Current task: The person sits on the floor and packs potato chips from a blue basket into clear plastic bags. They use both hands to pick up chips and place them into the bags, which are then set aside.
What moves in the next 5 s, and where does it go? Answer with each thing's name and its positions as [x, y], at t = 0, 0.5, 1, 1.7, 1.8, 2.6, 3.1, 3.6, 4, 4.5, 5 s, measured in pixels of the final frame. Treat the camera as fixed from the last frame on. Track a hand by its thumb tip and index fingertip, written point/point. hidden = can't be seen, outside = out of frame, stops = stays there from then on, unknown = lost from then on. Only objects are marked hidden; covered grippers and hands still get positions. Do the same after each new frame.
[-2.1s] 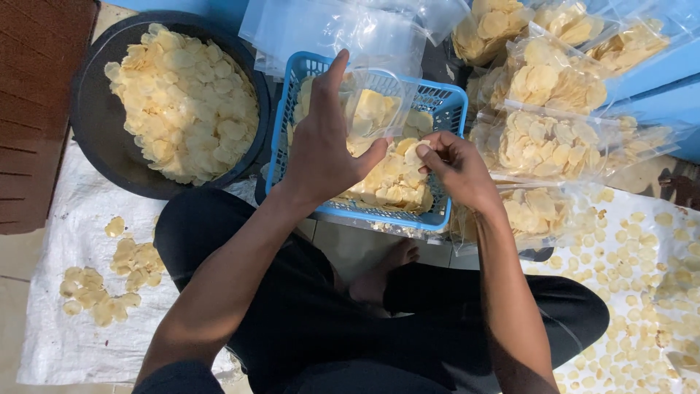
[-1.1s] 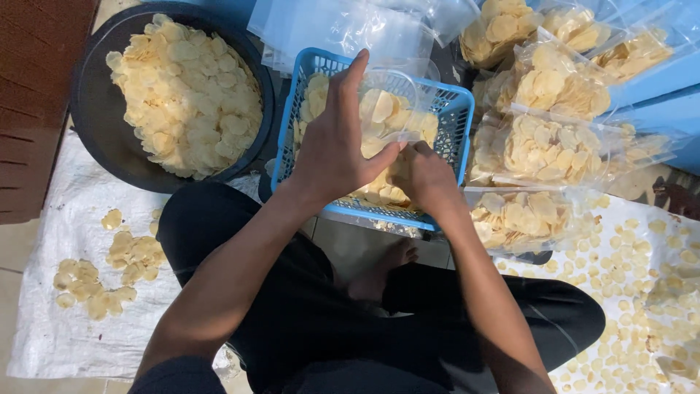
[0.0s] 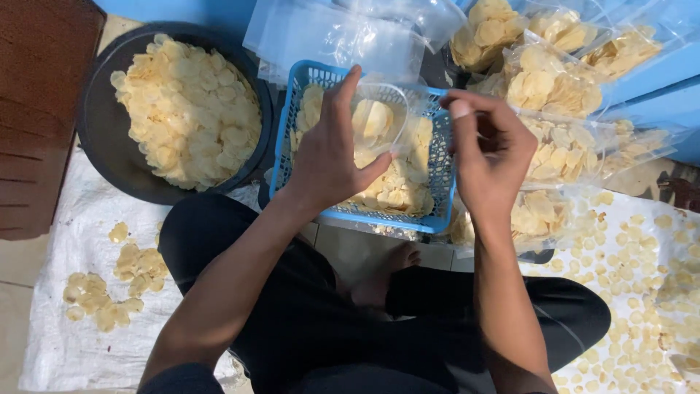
clear plastic bag of chips: [383, 118] [375, 108] [371, 105] [394, 122] [391, 121] [381, 115] [389, 114] [389, 118] [382, 112] [377, 108] [384, 115]
pinch of potato chips: hidden hidden [397, 153] [426, 104] hidden hidden hidden hidden hidden hidden hidden
left hand: [395, 153]/[358, 73] [389, 143]/[340, 64] [386, 135]/[335, 62] [401, 162]/[368, 78] [401, 161]/[366, 79] [390, 150]/[348, 71] [399, 155]/[358, 74] [398, 158]/[357, 74] [392, 148]/[348, 75] [391, 146]/[342, 71] [393, 154]/[351, 77]
right hand: [459, 102]/[448, 100] [377, 186]/[376, 178] [392, 168]/[397, 152] [446, 100]/[435, 87] [441, 110]/[418, 95] [392, 162]/[406, 170] [471, 121]/[474, 119] [447, 105]/[441, 83] [377, 175]/[383, 169] [425, 145]/[424, 138] [465, 102]/[454, 92]

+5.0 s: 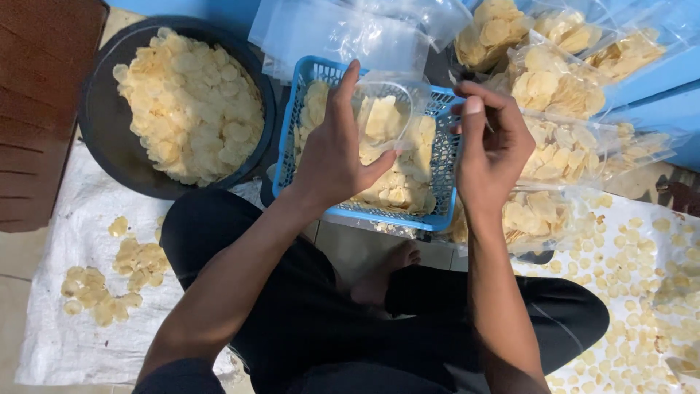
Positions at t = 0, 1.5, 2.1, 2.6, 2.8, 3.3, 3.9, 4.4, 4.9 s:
pinch of potato chips: hidden hidden hidden [411, 148] [459, 113] hidden hidden hidden hidden
pinch of potato chips: hidden hidden hidden hidden hidden hidden hidden [410, 149] [441, 107]
left hand: [397, 152]/[357, 75] [401, 153]/[364, 70] [395, 145]/[357, 69] [395, 145]/[353, 67] [399, 149]/[362, 70] [400, 154]/[364, 73] [398, 141]/[349, 66] [393, 138]/[345, 60] [403, 158]/[371, 76]
right hand: [471, 101]/[459, 92] [454, 93]/[453, 83] [397, 161]/[410, 157] [414, 147]/[418, 141] [464, 114]/[465, 108] [427, 98]/[425, 71] [392, 172]/[397, 170] [409, 157]/[411, 161] [430, 118]/[443, 101]

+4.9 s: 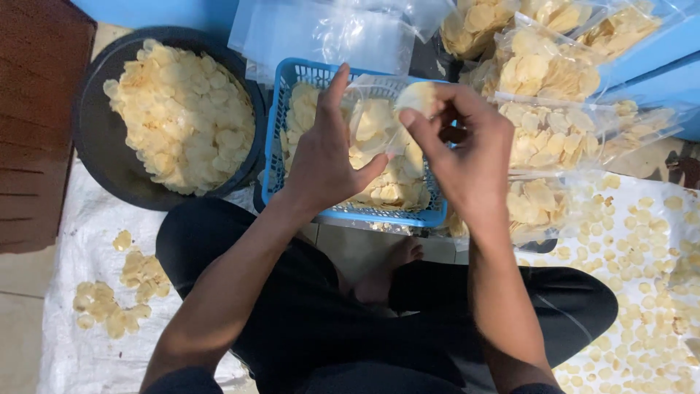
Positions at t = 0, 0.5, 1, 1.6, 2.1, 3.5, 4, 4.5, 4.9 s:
clear plastic bag of chips: [377, 116] [367, 103] [354, 104] [364, 103] [377, 117] stops
pinch of potato chips: hidden hidden hidden [411, 122] [404, 88] hidden hidden hidden hidden
left hand: [389, 155]/[346, 75] [380, 136]/[314, 61] [368, 128]/[306, 61] [382, 138]/[327, 64] [393, 158]/[351, 76] stops
right hand: [406, 113]/[419, 95] [463, 107]/[460, 102] [399, 130]/[409, 104] [413, 117]/[416, 130] [430, 84]/[430, 67] [390, 121]/[389, 115] [383, 128]/[390, 139] [393, 125]/[396, 136] [395, 137]/[391, 129]

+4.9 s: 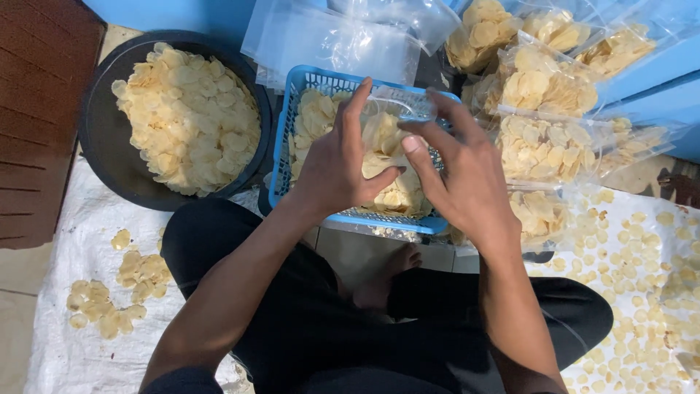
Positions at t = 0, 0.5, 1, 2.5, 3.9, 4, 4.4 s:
pinch of potato chips: hidden hidden hidden hidden [454, 111] [410, 117] hidden
right hand: [406, 144]/[401, 136] [446, 123]/[417, 109] [400, 149]/[409, 140] [409, 150]/[415, 146] [430, 123]/[450, 114] [400, 131]/[422, 107] [455, 115]/[445, 117]

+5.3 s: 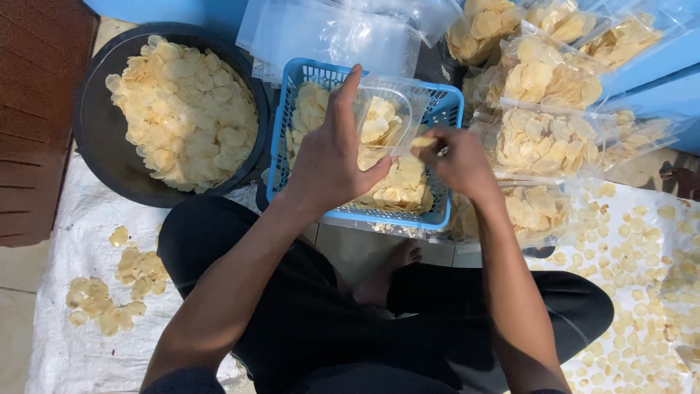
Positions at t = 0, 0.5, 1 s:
pinch of potato chips: [422, 143] [442, 95] [391, 109]
right hand: [415, 148]/[421, 146] [441, 99]/[446, 89] [398, 107]/[411, 97]

